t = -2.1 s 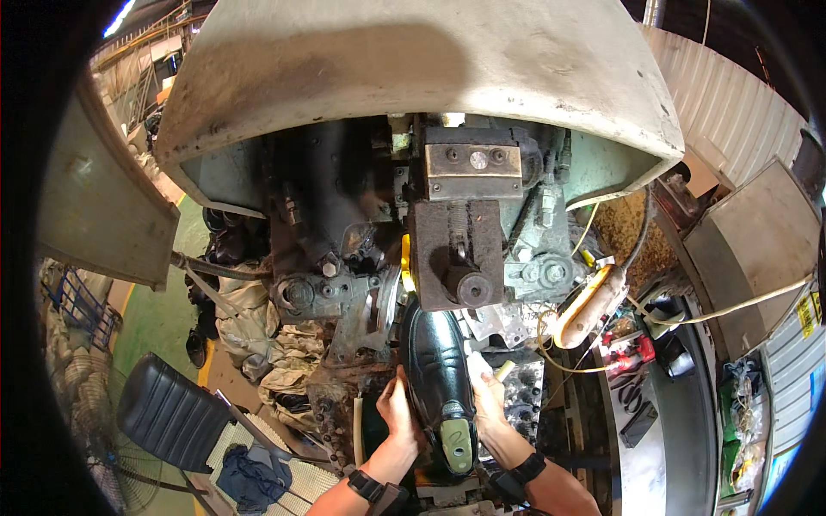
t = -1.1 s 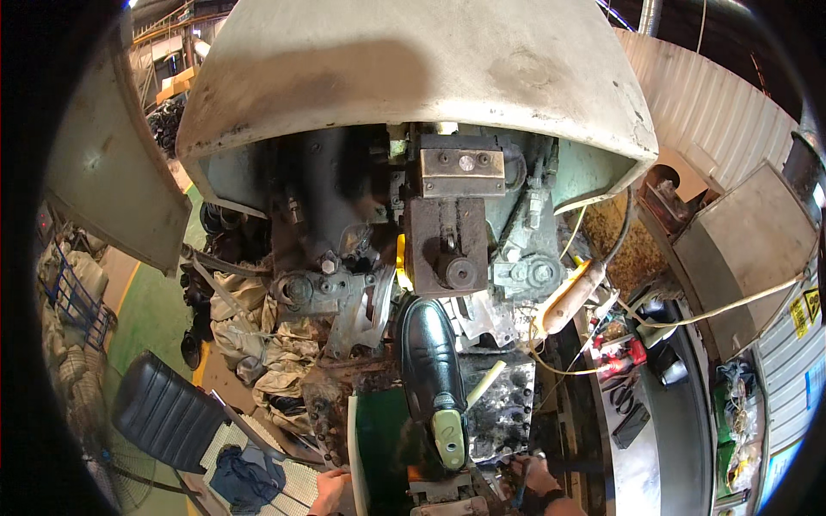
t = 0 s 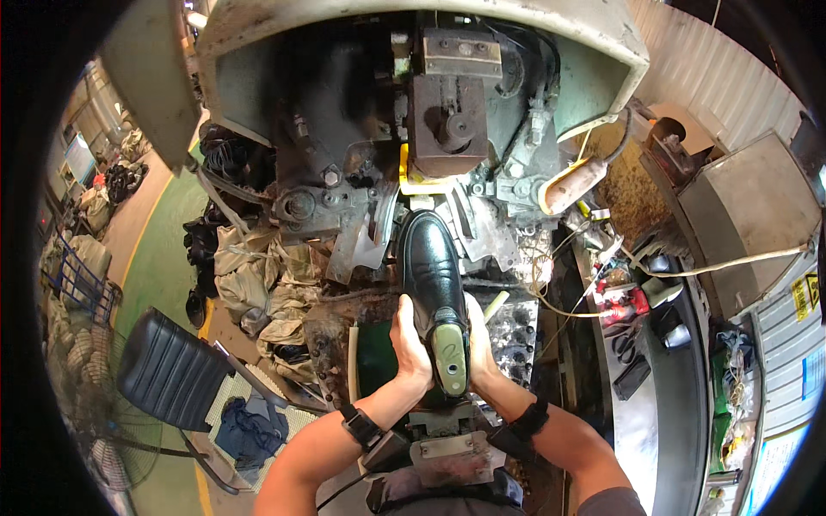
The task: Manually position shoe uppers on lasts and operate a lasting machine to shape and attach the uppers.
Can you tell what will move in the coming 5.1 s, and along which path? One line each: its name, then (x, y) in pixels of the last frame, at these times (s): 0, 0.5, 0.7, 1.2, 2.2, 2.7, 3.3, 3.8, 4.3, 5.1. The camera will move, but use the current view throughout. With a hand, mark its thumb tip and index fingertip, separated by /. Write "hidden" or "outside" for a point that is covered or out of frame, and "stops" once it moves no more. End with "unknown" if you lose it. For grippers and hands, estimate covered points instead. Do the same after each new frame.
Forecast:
black leather shoe on green last: (434, 290) (431, 283) (432, 279) (442, 292) hidden hidden hidden (453, 308) (436, 307) (454, 407)
left hand: (401, 298)/(429, 291) (435, 327)/(406, 299) (474, 349)/(413, 302) (466, 344)/(414, 300) unknown
right hand: (471, 300)/(446, 299) (491, 325)/(493, 326) (500, 347)/(505, 347) (499, 348)/(508, 353) (491, 346)/(497, 344) (492, 346)/(500, 354) (493, 345)/(500, 353) (499, 344)/(504, 347) (514, 338)/(519, 332) (491, 471)/(524, 404)

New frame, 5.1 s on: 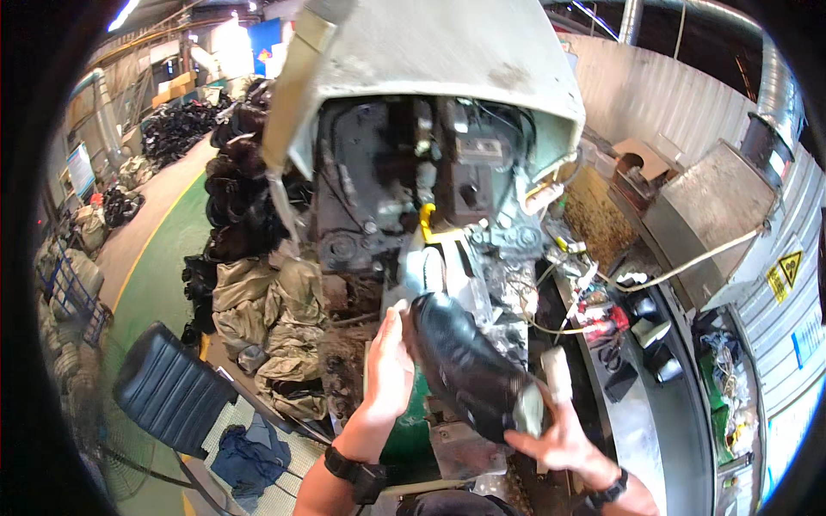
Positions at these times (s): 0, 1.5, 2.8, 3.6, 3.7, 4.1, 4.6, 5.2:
black leather shoe on green last: (471, 368) outside outside hidden hidden hidden hidden hidden
black leather shoe upper: hidden (680, 370) (646, 489) (634, 488) (625, 486) (613, 487) (612, 482) (568, 436)
green shoe last with white insole: hidden (677, 340) (664, 364) (657, 511) (652, 510) (632, 506) (626, 507) (601, 488)
left hand: (391, 318)/(407, 309) (606, 445)/(615, 436) (640, 367)/(653, 347) (664, 454)/(654, 459) (651, 453)/(642, 455) (644, 447)/(635, 446) (644, 461)/(633, 452) (607, 375)/(588, 372)
right hand: (507, 435)/(525, 373) (632, 514)/(633, 510) (644, 510)/outside outside outside/(622, 512) outside/(637, 511) (600, 515)/(625, 505) (613, 431)/(615, 419)

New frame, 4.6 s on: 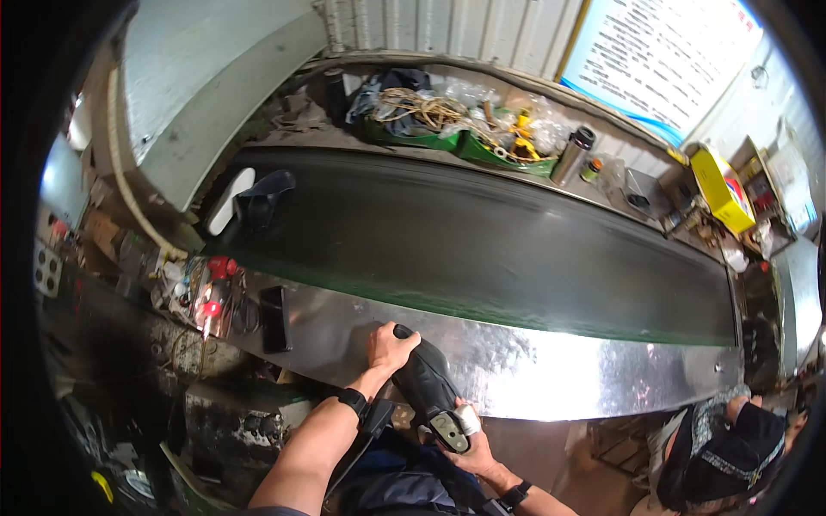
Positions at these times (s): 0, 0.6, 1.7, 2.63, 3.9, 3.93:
black leather shoe upper: (423, 378) (306, 433) (182, 462) (197, 462) (198, 451) (198, 451)
green shoe last with white insole: (447, 427) outside (194, 505) (215, 509) (256, 470) (256, 470)
left hand: (419, 335)/(400, 336) (205, 435)/(206, 436) (170, 508)/(172, 498) (182, 504)/(181, 499) outside outside
right hand: (440, 445)/(455, 405) (281, 449)/(279, 421) (164, 485)/(166, 483) (161, 475)/(162, 472) (274, 417)/(283, 393) (270, 414)/(279, 387)

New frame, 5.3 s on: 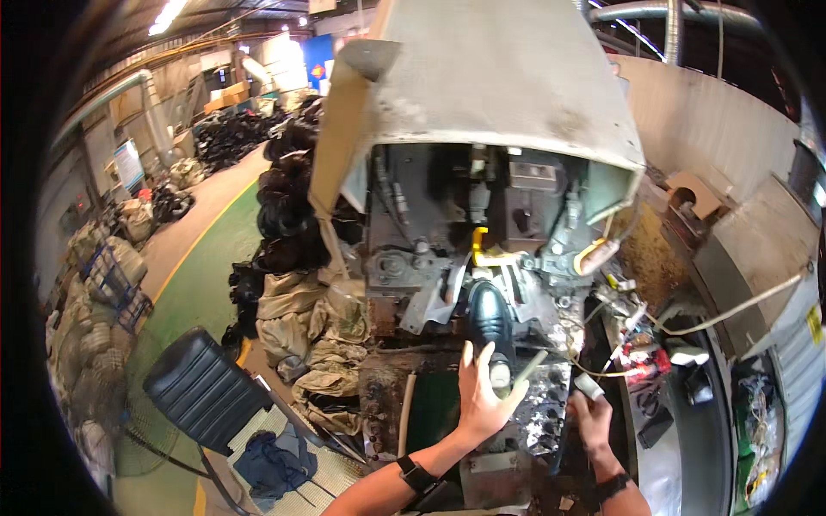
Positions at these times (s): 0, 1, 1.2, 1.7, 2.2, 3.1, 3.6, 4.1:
left hand: (513, 380)/(482, 347) outside outside (614, 501)/(625, 496) (626, 498)/(635, 495) (639, 457)/(641, 448) unknown
right hand: (573, 396)/(573, 392) outside outside outside outside outside outside outside

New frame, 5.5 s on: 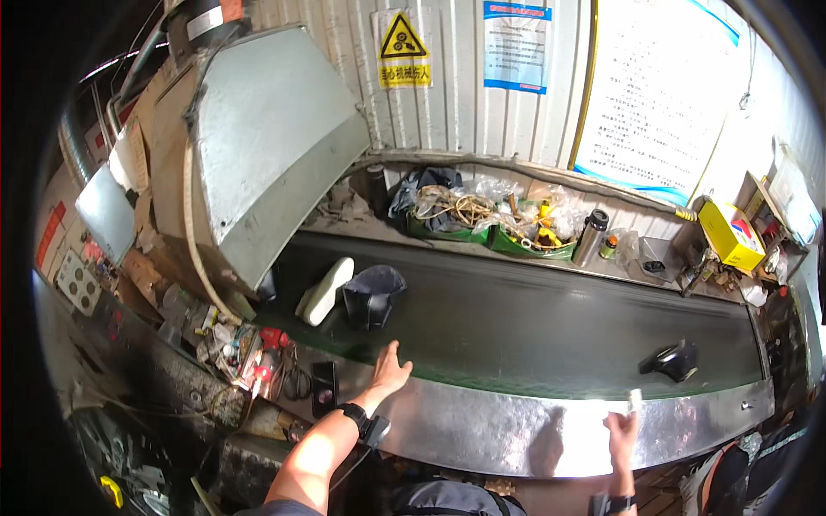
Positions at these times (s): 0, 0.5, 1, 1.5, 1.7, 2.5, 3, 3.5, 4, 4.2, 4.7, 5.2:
black leather shoe upper: (372, 297) (447, 340) (547, 414) (554, 420) (562, 422) (487, 450) (476, 447) outside outside outside (181, 510) (192, 507)
green shoe last with white insole: (325, 290) (325, 290) (341, 290) (467, 394) (493, 432) (503, 489) (501, 489) outside outside outside outside outside
left hand: (414, 363)/(398, 338) (442, 320)/(437, 319) (334, 331)/(321, 294) (467, 449)/(482, 438) (499, 501)/(511, 487) (471, 394)/(467, 400) (474, 410)/(455, 409) (313, 476)/(306, 474) outside outside outside outside
right hand: (616, 417)/(627, 405) (514, 423)/(535, 405) (571, 455)/(574, 448) (594, 452)/(578, 443) (604, 457)/(592, 448) (488, 505)/(523, 468) (489, 509)/(509, 471) (376, 501)/(378, 477) outside outside (188, 505)/(191, 497) (190, 499)/(192, 487)

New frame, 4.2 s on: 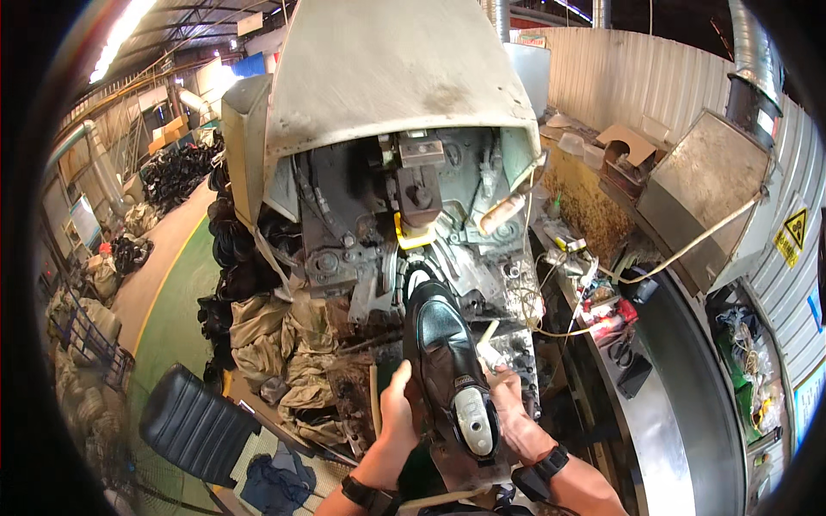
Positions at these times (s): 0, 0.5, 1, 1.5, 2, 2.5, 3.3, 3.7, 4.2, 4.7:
black leather shoe upper: (443, 355) (435, 324) (433, 330) (435, 334) (435, 332) (435, 332) (417, 309) stops
green shoe last with white insole: (472, 419) (454, 371) (451, 380) (453, 383) (455, 392) (455, 392) (433, 356) (416, 345) stops
left hand: (407, 360)/(430, 353) (403, 331)/(419, 336) (403, 338)/(418, 338) (404, 335)/(417, 336) (344, 447)/(344, 448) (363, 445)/(361, 443) (458, 360)/(419, 320) stops
right hand: (480, 364)/(479, 355) (459, 331)/(459, 326) (460, 328)/(463, 321) (459, 322)/(459, 320) (540, 369)/(555, 366) (538, 365)/(545, 361) (491, 375)/(501, 376) (545, 398)/(547, 387) outside outside

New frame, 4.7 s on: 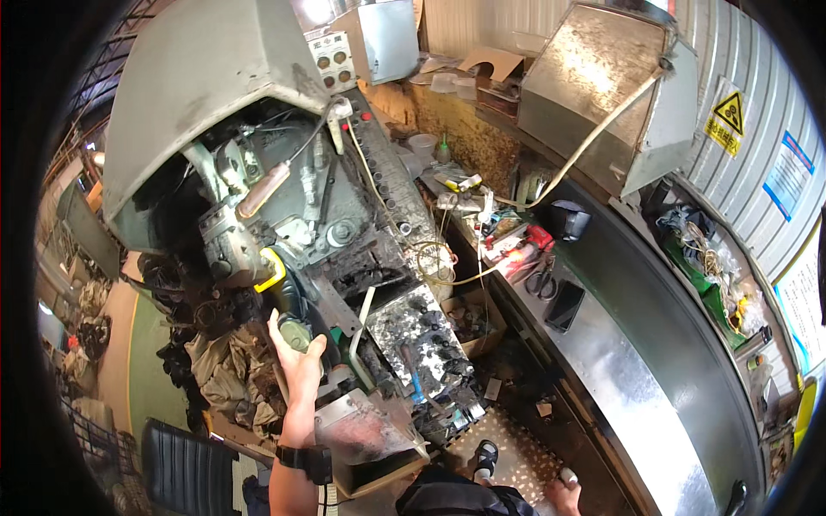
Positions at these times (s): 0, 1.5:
right hand: (554, 480)/(559, 476) (403, 406)/(394, 401)

